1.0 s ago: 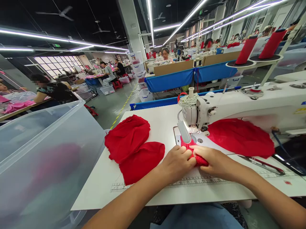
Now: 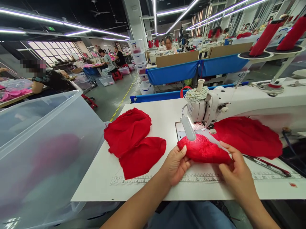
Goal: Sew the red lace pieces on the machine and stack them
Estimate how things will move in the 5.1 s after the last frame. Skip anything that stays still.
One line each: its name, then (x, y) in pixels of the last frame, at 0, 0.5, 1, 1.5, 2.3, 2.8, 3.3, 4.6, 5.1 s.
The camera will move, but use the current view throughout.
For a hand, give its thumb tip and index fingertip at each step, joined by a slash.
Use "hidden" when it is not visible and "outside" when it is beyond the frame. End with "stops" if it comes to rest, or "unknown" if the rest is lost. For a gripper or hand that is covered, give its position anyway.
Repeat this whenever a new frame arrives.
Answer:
red lace fabric piece with thin trim strip: (203, 151) (198, 149) (197, 152) (198, 150) (194, 149) (195, 151) (192, 149) (211, 156) (209, 159)
left hand: (189, 145)/(191, 141) (194, 149)/(195, 145) (189, 141)/(191, 142) (192, 141)/(194, 139) (188, 142)/(191, 139) (189, 139)/(192, 138) (184, 138)/(185, 137) (197, 160)/(194, 152) (190, 146)/(189, 154)
right hand: (219, 161)/(218, 146) (208, 152)/(206, 152) (210, 151)/(207, 156) (210, 150)/(207, 150) (205, 149)/(203, 148) (206, 151)/(204, 146) (208, 151)/(206, 146) (233, 156)/(231, 148) (219, 153)/(215, 152)

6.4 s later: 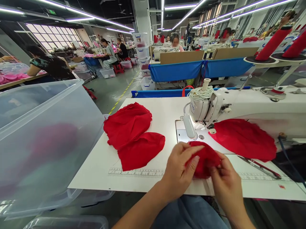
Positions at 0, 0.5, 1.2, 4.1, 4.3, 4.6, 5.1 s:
red lace fabric piece with thin trim strip: (202, 160) (195, 168) (198, 167) (190, 169) (191, 170) (190, 176) (192, 179)
left hand: (196, 155)/(199, 146) (188, 148)/(189, 148) (176, 140)/(176, 139) (184, 154)/(181, 156) (183, 149)/(179, 150) (188, 145)/(181, 151) (192, 157)/(188, 161)
right hand: (202, 161)/(204, 150) (211, 151)/(205, 148) (216, 155)/(214, 150) unknown

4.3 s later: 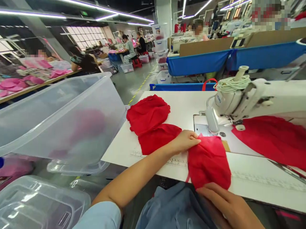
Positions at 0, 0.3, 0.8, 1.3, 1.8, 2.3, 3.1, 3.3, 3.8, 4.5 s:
red lace fabric piece with thin trim strip: (209, 162) (208, 168) (210, 170) (218, 167) (222, 166) (222, 167) (193, 149) (195, 152) (195, 163) (196, 165)
left hand: (201, 141)/(196, 142) (208, 137)/(199, 143) (212, 149)/(207, 153) (198, 141)/(203, 142) (189, 153)/(187, 156) (200, 142)/(193, 148) (187, 173)/(182, 179) (186, 156)/(191, 148) (204, 159)/(200, 158) (196, 143)/(199, 149)

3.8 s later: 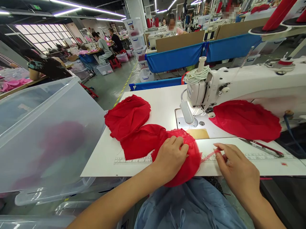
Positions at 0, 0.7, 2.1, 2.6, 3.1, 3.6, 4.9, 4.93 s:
red lace fabric piece with thin trim strip: (179, 157) (179, 159) (181, 159) (180, 154) (177, 155) (178, 152) (177, 147) (177, 147)
left hand: (186, 152)/(184, 151) (177, 138)/(181, 143) (191, 137)/(189, 137) (184, 128)/(182, 130) (186, 127)/(181, 129) (181, 125)/(181, 126) (179, 119)/(179, 121) (179, 119)/(179, 120)
right hand: (218, 152)/(214, 146) (219, 146)/(215, 143) (198, 163)/(208, 175) (202, 161)/(205, 165) (213, 160)/(212, 164) (210, 159)/(209, 161) (194, 145)/(183, 141) (193, 144)/(183, 141)

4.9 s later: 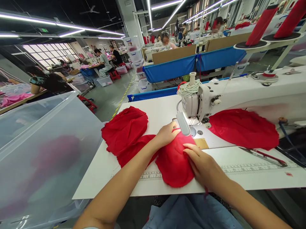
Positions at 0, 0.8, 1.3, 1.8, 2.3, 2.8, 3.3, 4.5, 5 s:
red lace fabric piece with thin trim strip: (176, 160) (179, 155) (177, 154) (175, 151) (175, 150) (176, 149) (176, 151) (177, 145) (176, 146)
right hand: (192, 156)/(182, 153) (191, 146)/(188, 140) (190, 146)/(188, 140) (188, 147)/(187, 141) (189, 146)/(188, 140) (191, 144)/(188, 140) (191, 143)/(188, 140) unknown

